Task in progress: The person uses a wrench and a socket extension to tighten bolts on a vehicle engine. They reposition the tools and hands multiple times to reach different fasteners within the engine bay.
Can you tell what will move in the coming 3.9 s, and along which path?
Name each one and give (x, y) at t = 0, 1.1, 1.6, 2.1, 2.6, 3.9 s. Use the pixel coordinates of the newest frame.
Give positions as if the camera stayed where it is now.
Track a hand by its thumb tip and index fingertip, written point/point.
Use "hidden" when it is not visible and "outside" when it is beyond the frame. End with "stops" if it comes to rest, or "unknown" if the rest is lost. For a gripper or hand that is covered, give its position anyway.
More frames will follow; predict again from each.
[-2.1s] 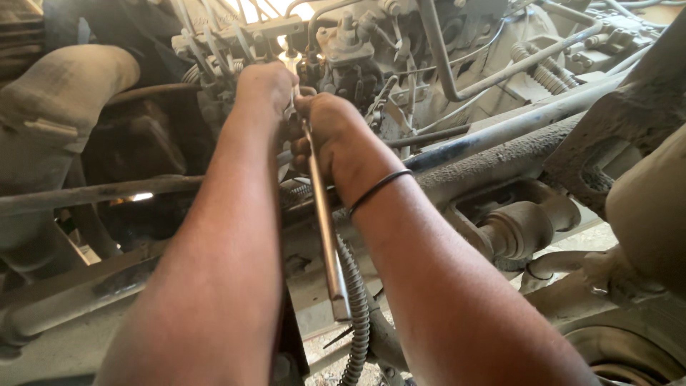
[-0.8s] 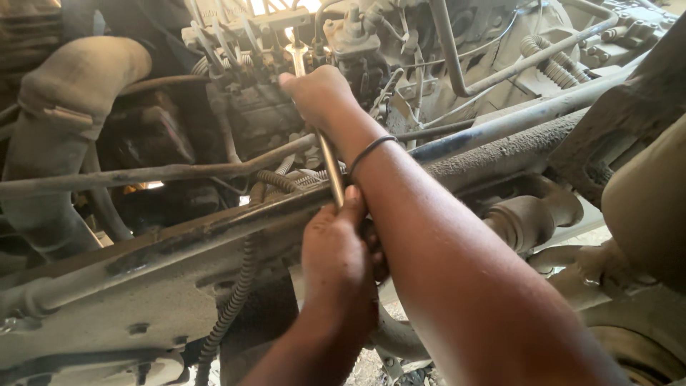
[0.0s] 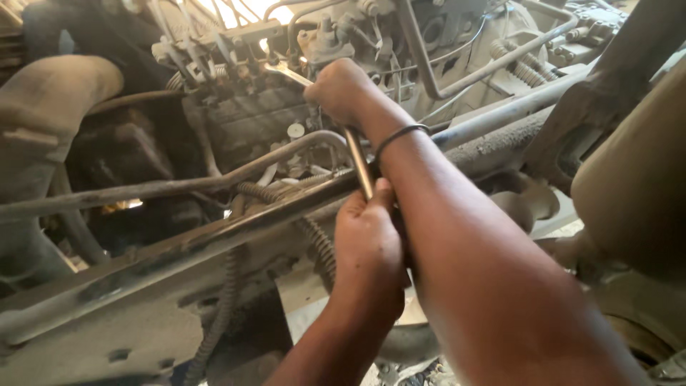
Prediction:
long steel socket extension bar: (362, 174) (271, 193) (289, 193) (317, 189) (329, 186) (378, 161)
left hand: (382, 184)/(402, 201) (263, 206)/(272, 212) (288, 209)/(297, 215) (332, 200)/(344, 212) (339, 192)/(364, 205) (411, 168)/(421, 170)
right hand: (322, 101)/(316, 102) (267, 94)/(270, 100) (277, 86)/(277, 96) (278, 90)/(279, 97) (284, 113)/(297, 115) (303, 115)/(329, 112)

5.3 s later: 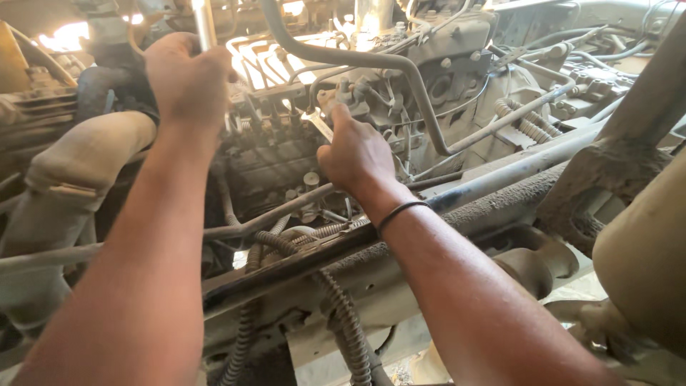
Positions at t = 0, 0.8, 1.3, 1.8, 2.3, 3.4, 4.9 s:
silver open-ended wrench: (322, 128) (322, 131) (318, 131) (322, 135) (318, 131) (297, 142) (287, 135)
long steel socket extension bar: (205, 27) (180, 63) (184, 68) (179, 67) (183, 59) hidden hidden
left hand: (220, 60)/(225, 62) (187, 78)/(201, 58) (186, 78)/(198, 51) (180, 71)/(191, 57) (188, 66)/(195, 48) (278, 173)/(284, 166) (273, 150)/(282, 156)
right hand: (330, 147)/(333, 114) (330, 147)/(335, 119) (330, 148)/(334, 125) (329, 144)/(337, 126) (328, 143)/(332, 124) (292, 186)/(299, 182) (295, 189)/(311, 179)

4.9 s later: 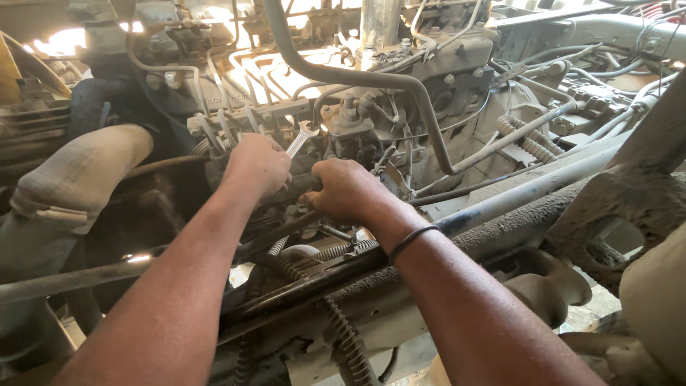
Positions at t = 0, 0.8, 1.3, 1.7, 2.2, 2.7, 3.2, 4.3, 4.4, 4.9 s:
silver open-ended wrench: (296, 145) (294, 147) (296, 147) (296, 146) (295, 148) (297, 148) (296, 148) (304, 157) stops
left hand: (281, 161)/(289, 166) (286, 158)/(282, 165) (287, 158)/(284, 164) (287, 159)/(283, 162) (287, 159)/(283, 162) (289, 160)/(285, 161) (288, 160)/(284, 161) (295, 165)/(291, 172) stops
right hand: (304, 202)/(320, 191) (383, 90)/(372, 101) (390, 84)/(374, 98) (391, 76)/(375, 93) (389, 76)/(370, 88) (382, 88)/(371, 103) (380, 94)/(380, 101) (395, 81)/(390, 93) (405, 77)/(393, 92) (420, 73)/(400, 87)

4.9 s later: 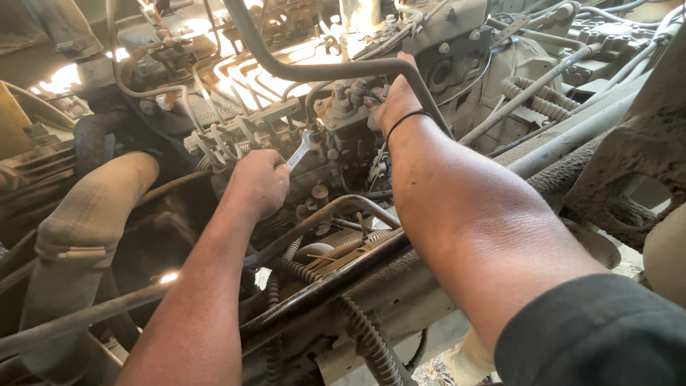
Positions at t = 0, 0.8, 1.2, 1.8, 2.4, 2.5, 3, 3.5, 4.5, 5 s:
silver open-ended wrench: (297, 154) (296, 152) (291, 147) (289, 146) (276, 138) (275, 136) (271, 138) (276, 139) (272, 132) (276, 126)
left hand: (287, 168)/(285, 174) (284, 163)/(278, 166) (277, 162)/(278, 167) (273, 160)/(275, 155) (265, 144)/(266, 154) (259, 142)/(265, 149) (251, 136)/(259, 142) (262, 132)/(275, 145) (253, 128)/(261, 149) (245, 113)/(232, 116)
right hand: (406, 50)/(387, 68) (386, 54)/(378, 69) (365, 63)/(367, 78) (327, 106)/(330, 106) (281, 137)/(277, 127) (298, 116)/(289, 115) (324, 90)/(329, 98) (314, 108)/(318, 115) (308, 106)/(310, 111) (313, 92)/(312, 95)

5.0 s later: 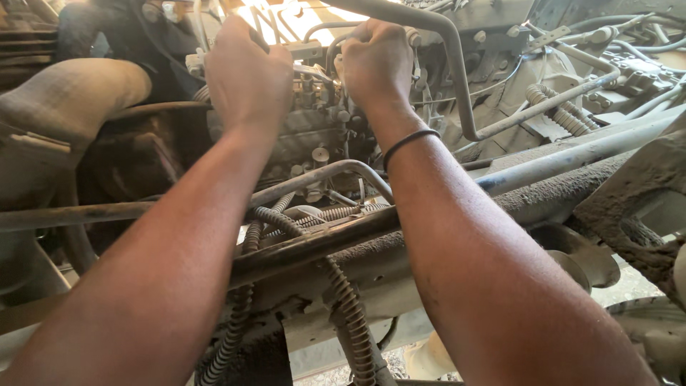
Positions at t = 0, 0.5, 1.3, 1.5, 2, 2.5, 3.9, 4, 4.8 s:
silver open-ended wrench: (303, 70) (318, 72) (330, 66) (333, 64) (351, 65) (332, 70) (335, 63) (347, 63) (364, 90)
left hand: (274, 45)/(259, 46) (295, 27)/(274, 31) (315, 54)/(301, 67) (331, 37)/(309, 71) (310, 75)/(297, 81) (323, 99)/(334, 49) (321, 108)/(333, 69) (324, 109)/(330, 69) (337, 119)/(334, 75)
right hand: (351, 44)/(348, 48) (355, 40)/(351, 45) (307, 87)/(307, 71) (311, 64)/(319, 70) (363, 30)/(364, 39) (317, 30)/(326, 54) (336, 42)/(339, 52) (357, 40)/(350, 46) (347, 67)/(338, 79)

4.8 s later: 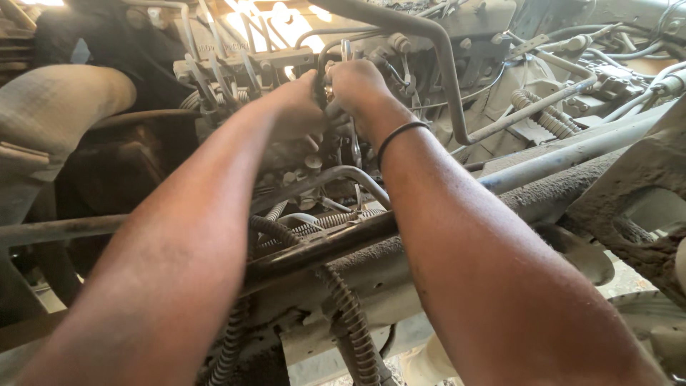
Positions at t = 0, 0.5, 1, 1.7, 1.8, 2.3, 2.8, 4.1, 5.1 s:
silver open-ended wrench: (349, 94) (352, 101) (355, 41) (370, 40) (368, 39) (359, 37) (355, 35) hidden (345, 89)
left hand: (323, 123)/(319, 79) (317, 109)/(320, 86) (317, 89)/(313, 82) (327, 86)/(313, 86) (327, 87)/(316, 84) (324, 86)/(316, 83) (320, 85)/(316, 81) (322, 91)/(318, 78) (330, 84)/(318, 82)
right hand: (332, 71)/(323, 84) (330, 65)/(326, 82) (338, 51)/(327, 64) (356, 52)/(343, 49) (355, 47)/(343, 47) (345, 48)/(337, 60) (345, 51)/(336, 61) (358, 49)/(344, 56) (385, 42)/(390, 51)

